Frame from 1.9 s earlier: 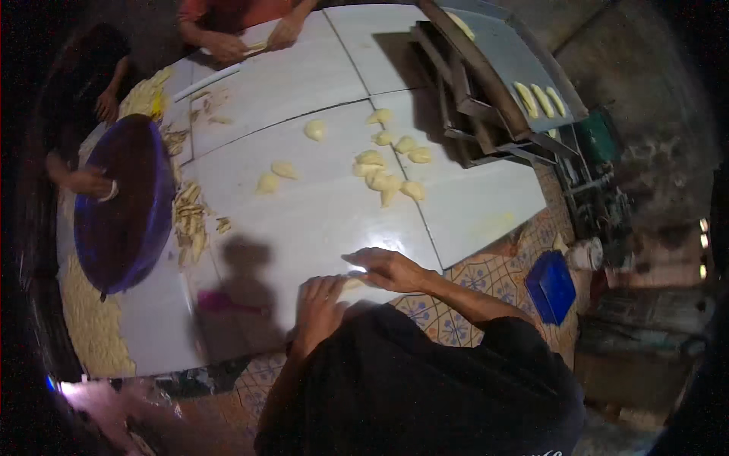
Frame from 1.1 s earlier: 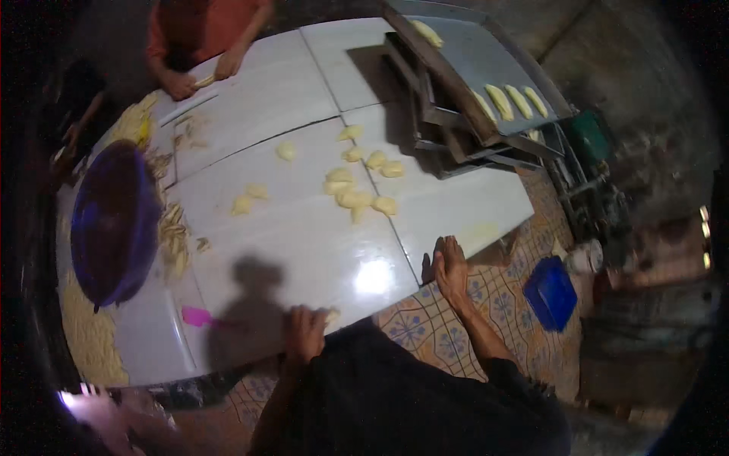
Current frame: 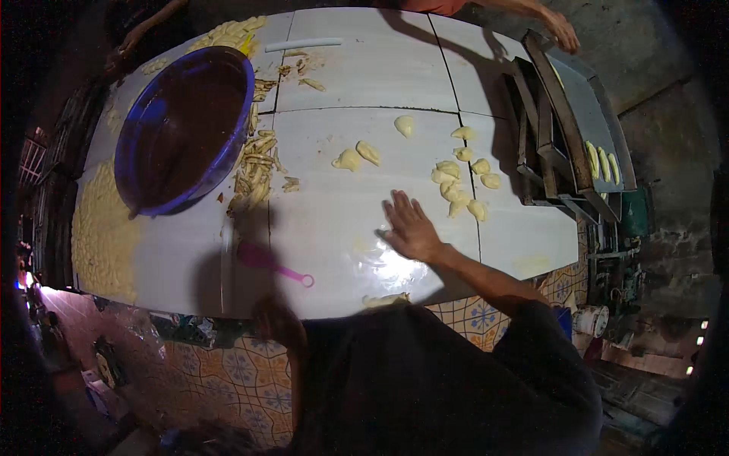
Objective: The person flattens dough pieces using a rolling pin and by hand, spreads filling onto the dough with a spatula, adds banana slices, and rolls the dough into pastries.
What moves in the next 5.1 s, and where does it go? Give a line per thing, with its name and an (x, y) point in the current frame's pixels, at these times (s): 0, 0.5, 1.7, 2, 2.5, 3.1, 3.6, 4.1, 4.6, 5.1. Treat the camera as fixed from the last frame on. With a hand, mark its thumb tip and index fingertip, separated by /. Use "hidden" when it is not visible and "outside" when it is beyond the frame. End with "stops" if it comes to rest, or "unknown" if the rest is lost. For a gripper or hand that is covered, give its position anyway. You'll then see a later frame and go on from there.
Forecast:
white rolling pin: (227, 269) (227, 269) (227, 269) (227, 269) (227, 269) (227, 269) (222, 257) (374, 266) (378, 205) (245, 277)
pale yellow dough piece: (368, 152) (368, 152) (368, 152) (363, 168) (380, 250) (381, 266) (372, 246) stops
left hand: (277, 297)/(275, 291) (283, 286)/(276, 280) (279, 281)/(272, 276) (292, 276)/(290, 267) (371, 249)/(369, 240) (393, 281)/(375, 237) (229, 265)/(213, 261) (334, 272)/(339, 255) (353, 164)/(335, 138) (254, 283)/(236, 270)
right hand: (381, 241)/(384, 206) (363, 261)/(354, 233) (362, 198)/(360, 183) (372, 172)/(370, 160) (386, 243)/(381, 235) (389, 264)/(385, 239) (396, 264)/(395, 241) (395, 271)/(394, 255) (397, 189)/(401, 175) (289, 247)/(293, 234)

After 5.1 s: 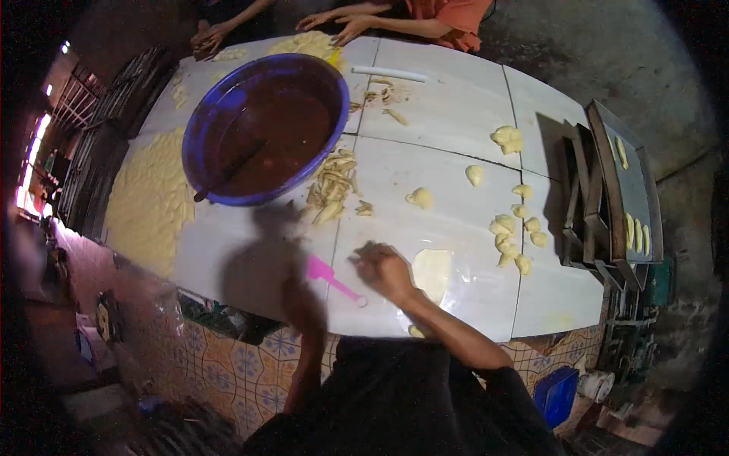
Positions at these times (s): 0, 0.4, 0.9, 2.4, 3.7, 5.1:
white rolling pin: (300, 279) (279, 299) (269, 297) (283, 285) (276, 279) (276, 279)
pink spatula: (334, 280) (321, 276) (297, 162) (330, 247) stops
left hand: (304, 287)/(290, 270) (293, 301)/(274, 285) (284, 295)/(270, 281) (297, 272)/(283, 256) (420, 276)/(423, 273) (424, 235)/(405, 210)
right hand: (354, 263)/(361, 253) (318, 275)/(311, 266) (295, 173)/(295, 168) (357, 234)/(353, 225) (437, 284)/(435, 274) (439, 241)/(455, 220)

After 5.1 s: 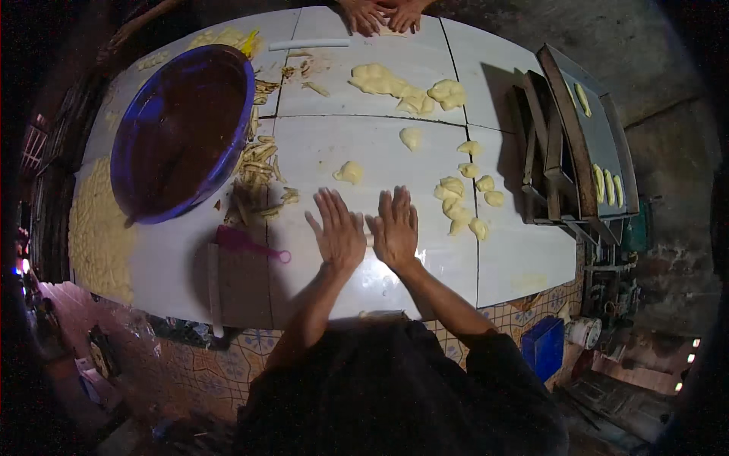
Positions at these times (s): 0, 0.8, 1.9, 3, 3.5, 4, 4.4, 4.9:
rolled dough pastry: (380, 315) (385, 318) (512, 248) (584, 144) stops
pale yellow dough piece: (369, 241) (385, 308) (520, 245) (587, 142) stops
pale yellow dough piece: (350, 172) (350, 172) (350, 172) (350, 172) (338, 202) (370, 272) (365, 274) (371, 266)
left hand: (358, 213)/(332, 190) (364, 315)/(374, 295) (326, 276)/(315, 261) (291, 303)/(286, 291) (316, 280)/(313, 268) (367, 266)/(356, 255) (386, 296)/(370, 257) (218, 282)/(202, 276)
right hand: (374, 217)/(389, 191) (405, 313)/(393, 291) (532, 231)/(510, 227) (328, 322)/(313, 298) (338, 205)/(335, 194) (376, 272)/(374, 258) (375, 291)/(366, 266) (391, 281)/(388, 254)

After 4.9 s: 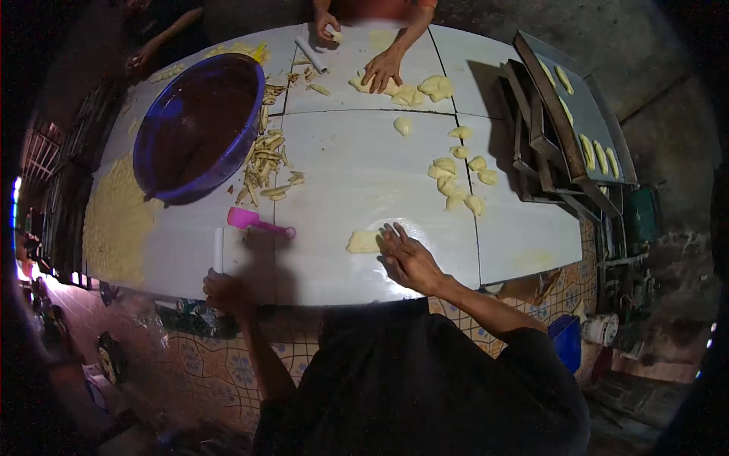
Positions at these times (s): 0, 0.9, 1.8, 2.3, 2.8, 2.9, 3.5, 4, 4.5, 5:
white rolling pin: (218, 270) (362, 206) (229, 280) (203, 277) (199, 271) (208, 270) (218, 271) (220, 282) (216, 282) (227, 271)
pink spatula: (259, 223) (259, 223) (253, 222) (200, 174) (217, 150) (225, 138) (390, 251) (289, 236) (239, 224) (239, 224)
banana slice: hidden hidden hidden hidden hidden hidden hidden hidden (274, 187) (360, 241)
left hand: (224, 270)/(208, 266) (340, 169)/(323, 149) (255, 285)/(243, 280) (244, 296)/(229, 285) (238, 297)/(227, 289) (240, 294)/(230, 287) (230, 289)/(215, 275) (240, 289)/(224, 285) (245, 287)/(228, 280) (325, 241)/(320, 222)
right hand: (388, 258)/(383, 231) (390, 196)/(390, 180) (265, 228)/(267, 214) (228, 177)/(213, 176) (222, 159)/(218, 164) (238, 147)/(229, 157) (392, 265)/(383, 242) (300, 239)/(294, 233) (275, 193)/(271, 190) (361, 244)/(363, 233)

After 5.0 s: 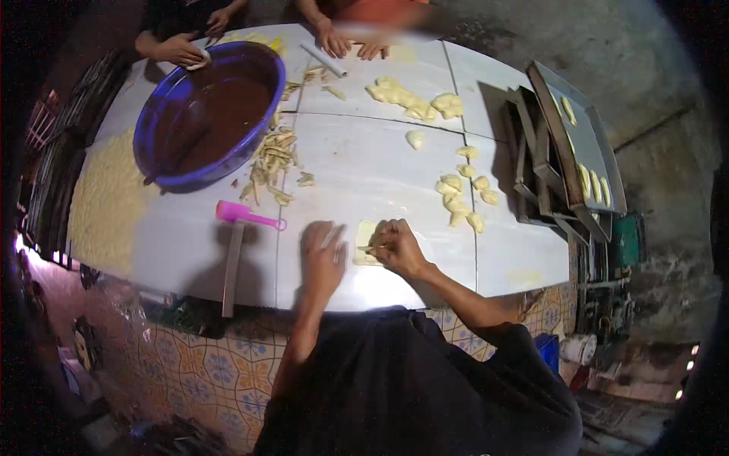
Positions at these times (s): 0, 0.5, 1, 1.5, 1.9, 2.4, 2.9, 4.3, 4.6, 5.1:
white rolling pin: (232, 270) (232, 270) (232, 270) (232, 270) (232, 270) (307, 261) (273, 236) (379, 238) (384, 214) (383, 238)
pale yellow dough piece: (369, 243) (374, 239) (374, 236) (388, 217) (382, 273) (380, 298) stops
pale yellow dough piece: (475, 222) (475, 222) (475, 222) (475, 222) (475, 222) (466, 219) (385, 248) (383, 236) stops
left hand: (335, 245)/(332, 227) (364, 245)/(363, 241) (362, 248)/(365, 238) (370, 216)/(364, 185) (363, 278)/(373, 258) (308, 282)/(303, 260) (376, 251)/(375, 237) (364, 238)/(367, 216) (371, 183)/(361, 157) (344, 238)/(353, 226)
right hand: (369, 252)/(372, 241) (390, 248)/(385, 239) (387, 250)/(385, 239) (396, 213)/(399, 197) (397, 282)/(385, 267) (462, 225)/(467, 212) (393, 250)/(387, 237) (399, 243)/(400, 229) (406, 204)/(407, 193) (414, 250)/(413, 236)

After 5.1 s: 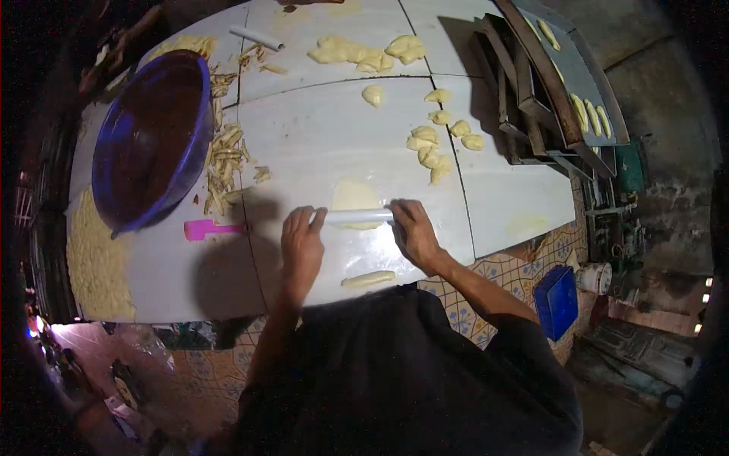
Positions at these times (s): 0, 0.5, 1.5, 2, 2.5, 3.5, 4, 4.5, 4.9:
white rolling pin: (355, 215) (241, 282) (190, 274) stops
pink spatula: (215, 229) (215, 229) (164, 163) (160, 165) (379, 232) (217, 245) stops
banana slice: hidden hidden hidden hidden hidden (246, 190) (343, 206) (353, 228) hidden
left hand: (315, 224)/(322, 209) (256, 285)/(237, 276) (242, 291)/(236, 283) (239, 291)/(232, 282) (244, 285)/(229, 277) (255, 283)/(232, 279) (308, 230)/(307, 216) (345, 227)/(346, 219) (342, 219)/(344, 207)
right hand: (394, 219)/(390, 204) (261, 226)/(255, 211) (173, 158)/(172, 157) (171, 170)/(173, 173) (387, 242)/(363, 224) (252, 202)/(249, 195) (345, 213)/(337, 201) (365, 233)/(356, 222) (373, 218)/(365, 209)

